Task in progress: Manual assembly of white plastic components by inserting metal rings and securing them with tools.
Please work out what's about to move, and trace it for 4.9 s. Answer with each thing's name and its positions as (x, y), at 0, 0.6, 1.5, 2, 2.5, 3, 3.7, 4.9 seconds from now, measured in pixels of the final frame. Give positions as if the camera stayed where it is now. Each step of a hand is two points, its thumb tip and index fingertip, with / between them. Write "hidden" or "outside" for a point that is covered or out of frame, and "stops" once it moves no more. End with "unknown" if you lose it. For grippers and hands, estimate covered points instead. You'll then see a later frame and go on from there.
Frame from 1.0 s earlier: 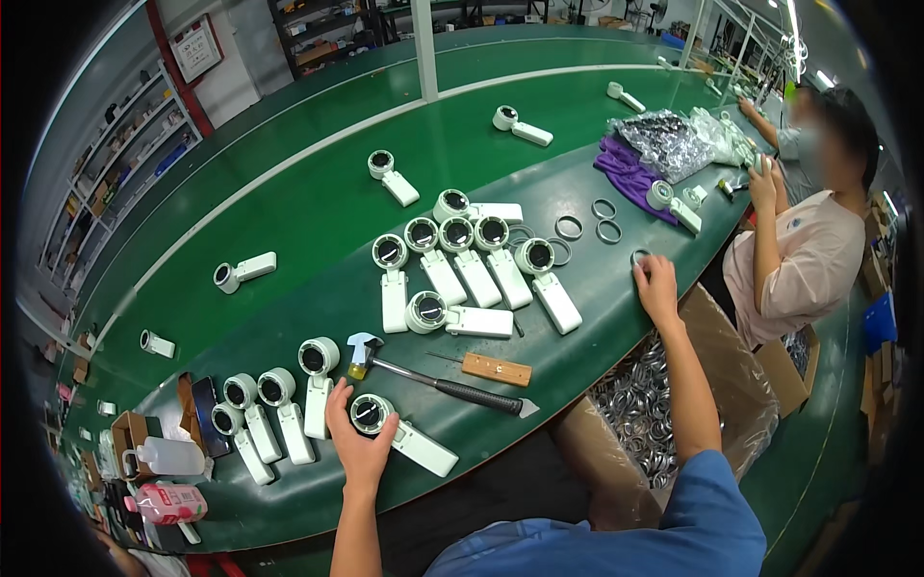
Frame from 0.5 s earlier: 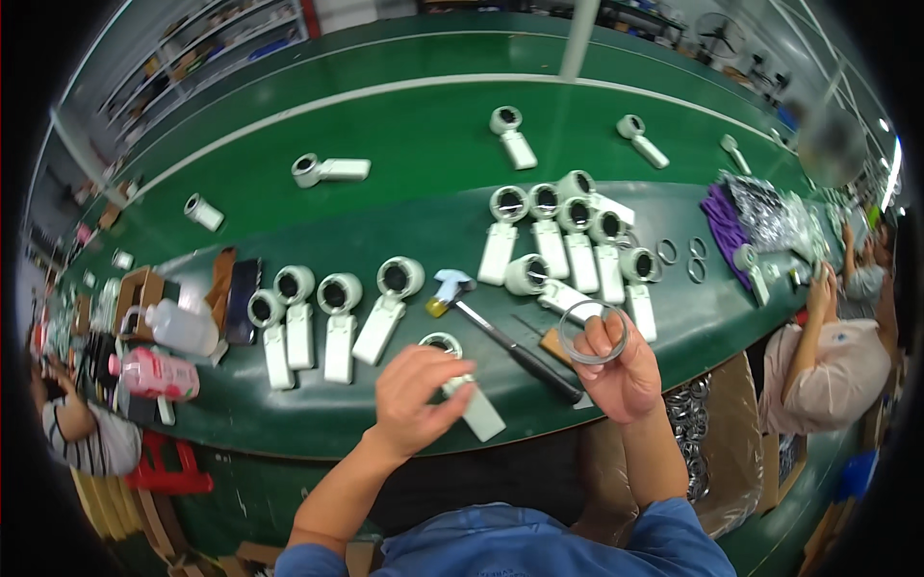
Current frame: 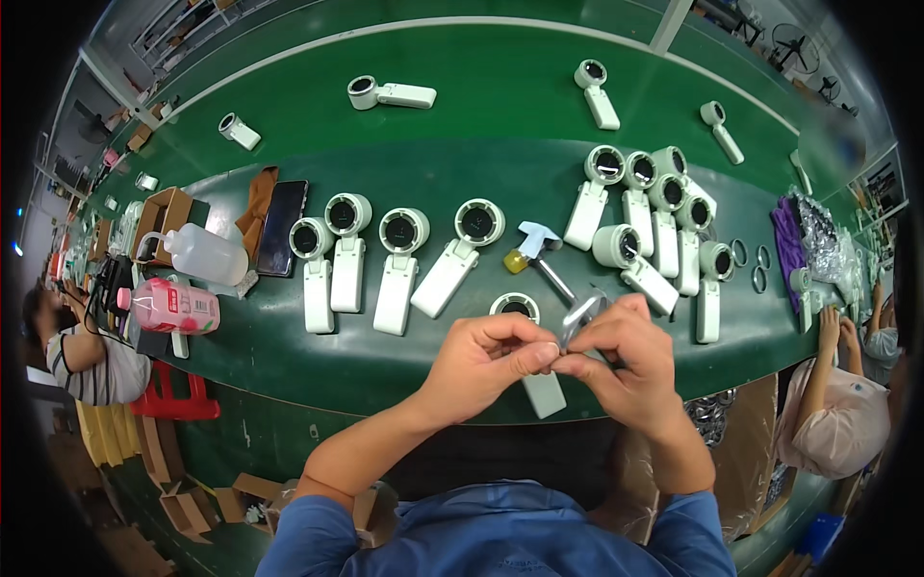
silver metal ring: (582, 320) (528, 313) (515, 316) (517, 320) (519, 325) (521, 330) (525, 349) (478, 148)
white handheld fan: (531, 361) (531, 361) (529, 353) (549, 389) (553, 400) (542, 361) (539, 366) (513, 187)
left hand: (548, 350)/(553, 346) (503, 357)/(504, 297) (510, 361)/(493, 267) (463, 340)/(477, 284) (571, 343)/(559, 340) (508, 328)/(495, 261) (527, 382)/(531, 315) (483, 187)/(472, 133)
right hand: (560, 372)/(572, 347) (550, 325)/(541, 311) (537, 333)/(532, 310) (477, 327)/(482, 301) (484, 353)/(478, 320) (537, 295)/(529, 283) (541, 363)/(539, 323) (586, 385)/(587, 364)

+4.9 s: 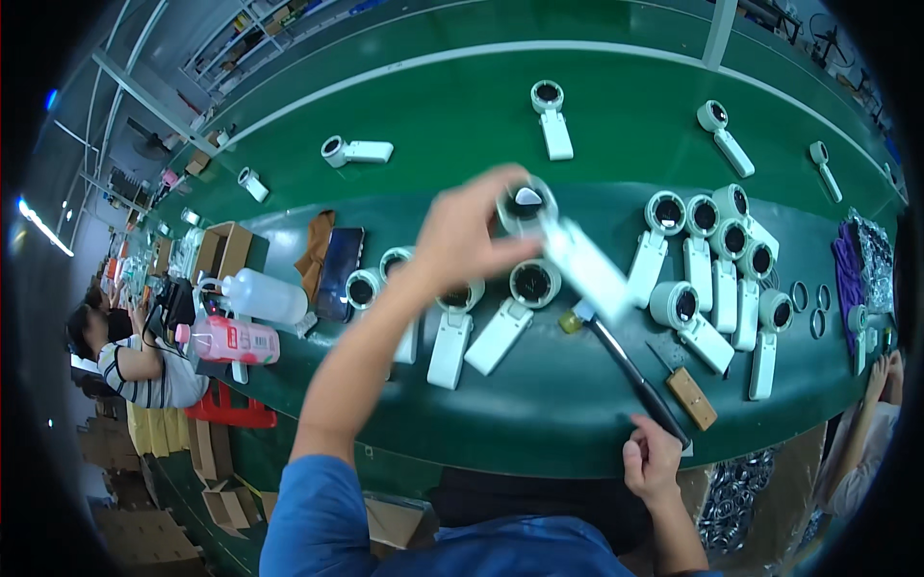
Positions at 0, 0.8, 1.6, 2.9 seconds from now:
silver metal ring: (527, 201) (418, 125) stops
white handheld fan: (563, 245) (444, 140) stops
white handheld fan: (552, 120) (554, 122) (522, 433) (554, 406)
wooden-handled screwdriver: (686, 391) (686, 391) (684, 427) (647, 488)
left hand: (534, 242)/(521, 183) (563, 133)/(547, 136) (572, 453)/(577, 387) (584, 448)/(591, 394)
right hand: (630, 440)/(634, 418) (631, 445)/(630, 437) (683, 447)/(700, 406) (659, 520)/(667, 489)

